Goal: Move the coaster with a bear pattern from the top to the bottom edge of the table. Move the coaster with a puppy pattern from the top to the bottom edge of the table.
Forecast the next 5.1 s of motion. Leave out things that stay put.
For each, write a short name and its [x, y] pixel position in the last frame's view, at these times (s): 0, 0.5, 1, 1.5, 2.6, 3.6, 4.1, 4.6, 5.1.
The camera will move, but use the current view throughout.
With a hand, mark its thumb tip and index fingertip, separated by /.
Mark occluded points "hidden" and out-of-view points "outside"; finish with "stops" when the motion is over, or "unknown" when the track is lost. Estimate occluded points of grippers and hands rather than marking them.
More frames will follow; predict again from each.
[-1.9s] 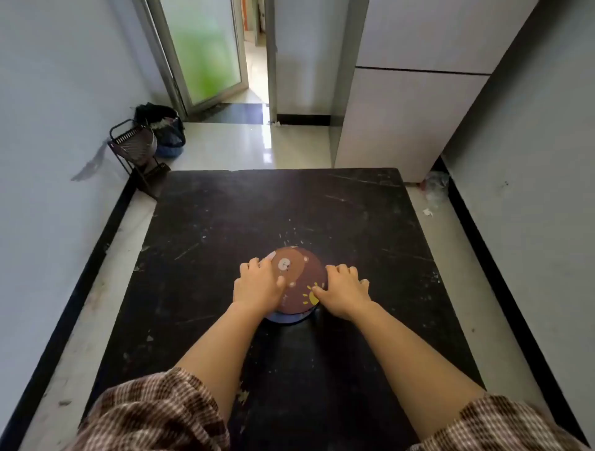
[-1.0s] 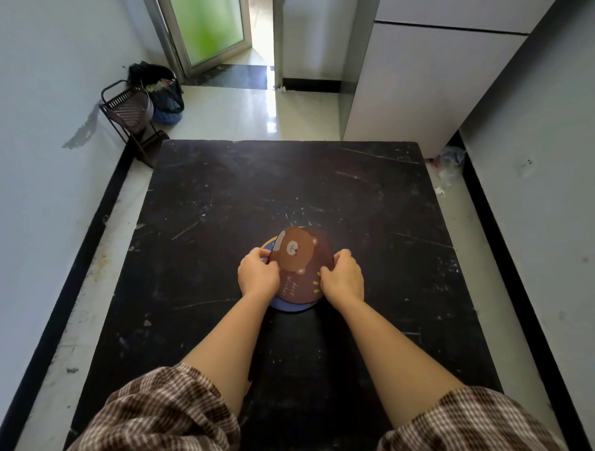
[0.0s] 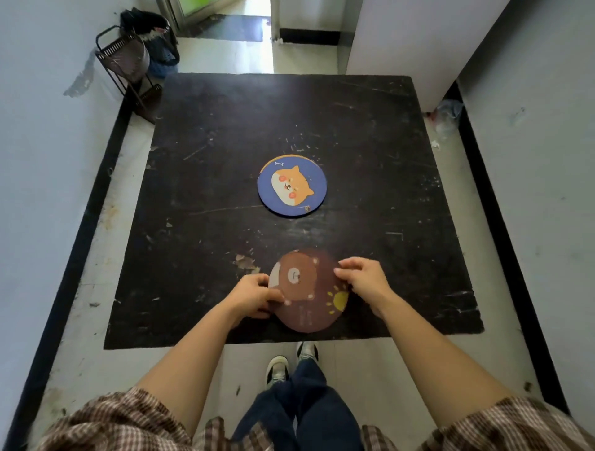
left hand: [284, 299]/[283, 290] [276, 293]/[276, 294] [277, 304]/[267, 300] [275, 313]/[262, 302] [300, 291]/[280, 272] [472, 229]/[452, 219] [421, 183]/[401, 181] [365, 164]/[343, 170] [311, 188]/[288, 201]
right hand: [336, 272]/[335, 267] [334, 268]/[348, 257] [340, 304]/[341, 294] [339, 314]/[341, 306] [353, 298]/[358, 292] [497, 227]/[487, 213] [447, 165]/[440, 156] [380, 142]/[364, 134] [333, 162]/[312, 156]

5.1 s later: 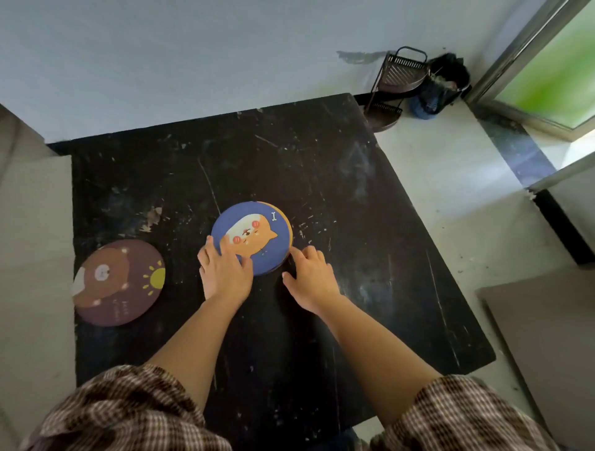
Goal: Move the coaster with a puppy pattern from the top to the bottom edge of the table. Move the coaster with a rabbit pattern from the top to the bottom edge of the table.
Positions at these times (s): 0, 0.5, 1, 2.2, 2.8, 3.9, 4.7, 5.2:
blue coaster with puppy: [251, 237] [250, 238] [263, 253] [316, 376] [312, 382] stops
left hand: [243, 255]/[223, 235] [224, 238]/[209, 221] [242, 268]/[242, 264] [277, 386]/[269, 383] [273, 397]/[262, 389] [273, 396]/[262, 387] [365, 340]/[349, 329] [463, 307]/[442, 300]
right hand: [285, 270]/[291, 245] [274, 265]/[284, 241] [278, 269]/[285, 275] [346, 355]/[346, 341] [346, 366]/[344, 347] [352, 369]/[350, 346] [407, 344]/[406, 319] [500, 304]/[490, 280]

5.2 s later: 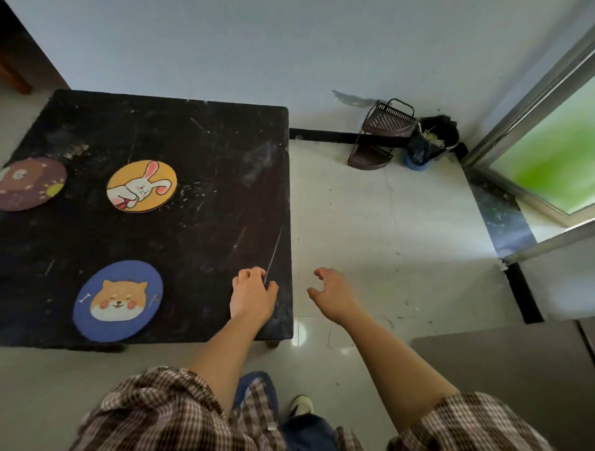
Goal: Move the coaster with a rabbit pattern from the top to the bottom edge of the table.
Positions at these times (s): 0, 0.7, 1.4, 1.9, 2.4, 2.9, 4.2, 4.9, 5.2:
yellow coaster with rabbit: [142, 185] [142, 185] [142, 185] [142, 185] [142, 185] [145, 183] [256, 182] [261, 187] [261, 186]
left hand: [271, 278]/[263, 271] [270, 206]/[258, 202] [236, 182]/[221, 186] [201, 186]/[183, 193] [145, 197]/[119, 211] [138, 194]/[124, 203] [261, 199]/[260, 199] [268, 206]/[264, 214] [269, 206]/[265, 213]
right hand: [308, 287]/[316, 269] [299, 205]/[298, 193] [251, 165]/[243, 158] [214, 162]/[203, 156] [171, 169]/[173, 167] [166, 171]/[161, 158] [253, 154]/[248, 155] [262, 157]/[255, 159] [262, 157]/[257, 157]

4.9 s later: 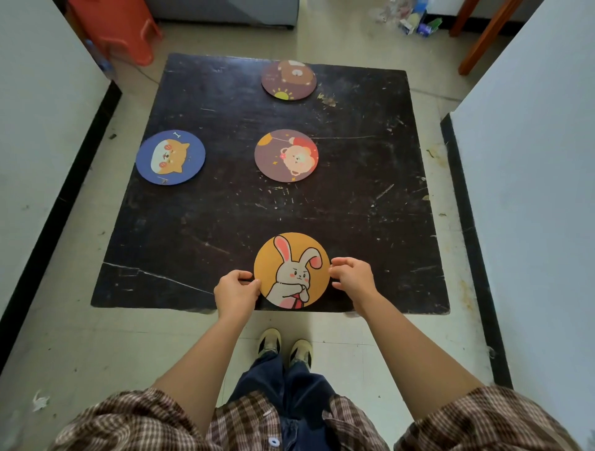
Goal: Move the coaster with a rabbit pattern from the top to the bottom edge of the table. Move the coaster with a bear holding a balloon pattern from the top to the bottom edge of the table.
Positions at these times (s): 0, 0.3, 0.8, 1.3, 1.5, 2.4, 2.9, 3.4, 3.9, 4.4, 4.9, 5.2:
left hand: [258, 279]/[251, 275] [257, 280]/[251, 276] [258, 284]/[252, 279] [258, 284]/[248, 275] [265, 269]/[253, 259] [372, 262]/[362, 252] [443, 273]/[429, 264] [411, 212]/[394, 207] [376, 191]/[357, 191] [369, 166]/[350, 172] [319, 167]/[300, 176] [308, 168]/[288, 186]
right hand: [331, 269]/[330, 261] [329, 270]/[328, 262] [328, 271]/[327, 264] [328, 270]/[326, 263] [326, 266]/[331, 257] [412, 274]/[416, 269] [479, 274]/[476, 265] [434, 206]/[430, 196] [392, 171]/[382, 158] [372, 143]/[357, 135] [323, 133]/[308, 125] [303, 134]/[290, 127]

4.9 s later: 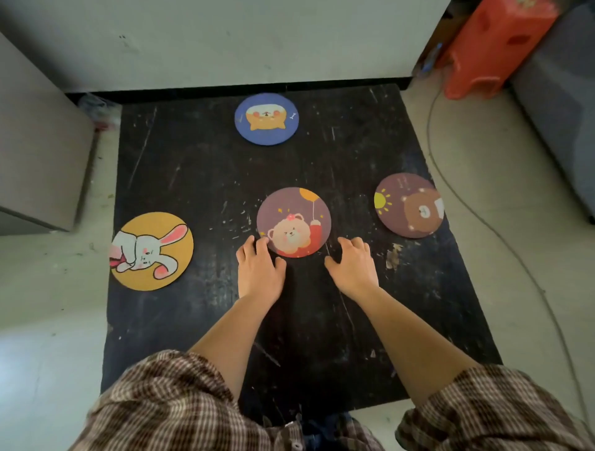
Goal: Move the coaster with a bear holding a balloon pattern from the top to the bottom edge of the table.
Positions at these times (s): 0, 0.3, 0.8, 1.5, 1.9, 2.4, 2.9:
purple coaster with bear holding a balloon: [294, 222] [294, 222] [295, 227] [319, 320] [327, 362] [319, 362] [318, 363]
left hand: [277, 257]/[264, 237] [277, 245]/[252, 228] [270, 238]/[258, 225] [287, 333]/[282, 329] [294, 369]/[288, 368] [279, 385]/[272, 367] [277, 386]/[271, 369]
right hand: [328, 255]/[341, 236] [321, 230]/[335, 217] [325, 228]/[333, 220] [358, 331]/[358, 323] [366, 366]/[368, 369] [360, 370]/[359, 369] [360, 372]/[357, 376]

